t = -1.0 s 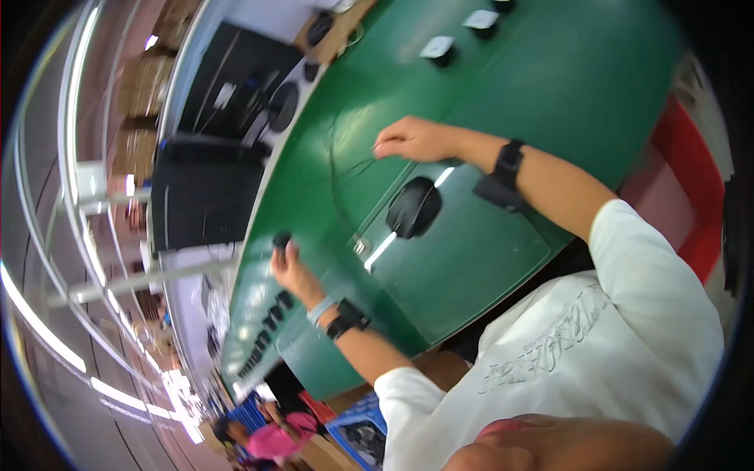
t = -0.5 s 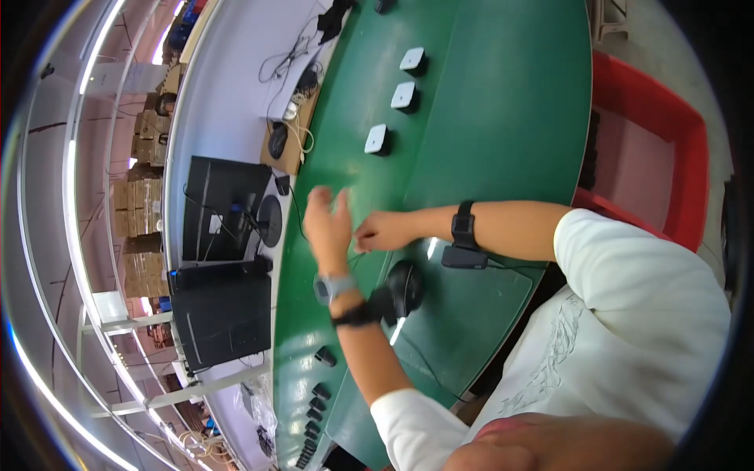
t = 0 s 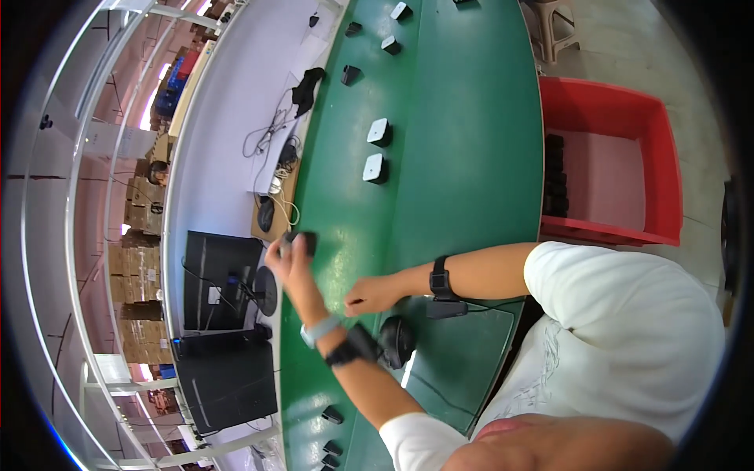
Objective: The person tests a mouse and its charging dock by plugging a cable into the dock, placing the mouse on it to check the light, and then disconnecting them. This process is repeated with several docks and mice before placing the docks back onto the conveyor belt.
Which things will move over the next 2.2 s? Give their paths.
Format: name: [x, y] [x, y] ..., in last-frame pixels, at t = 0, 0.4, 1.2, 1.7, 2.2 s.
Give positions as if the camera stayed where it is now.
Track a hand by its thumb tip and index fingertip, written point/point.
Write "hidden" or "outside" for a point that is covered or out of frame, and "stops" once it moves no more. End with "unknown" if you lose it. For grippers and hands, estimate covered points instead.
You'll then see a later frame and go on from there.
black charging dock: [300, 244] [345, 326] [355, 324] [341, 326] [354, 327]
thin black charging cable: [330, 326] [319, 334] [322, 339] [315, 331] [322, 349]
left hand: [296, 239]/[286, 237] [357, 326]/[334, 318] [370, 322]/[345, 309] [349, 320]/[345, 318] [367, 326]/[353, 317]
right hand: [351, 315]/[357, 310] [350, 310]/[359, 308] [360, 310]/[371, 304] [378, 323]/[363, 314] [370, 306]/[366, 303]

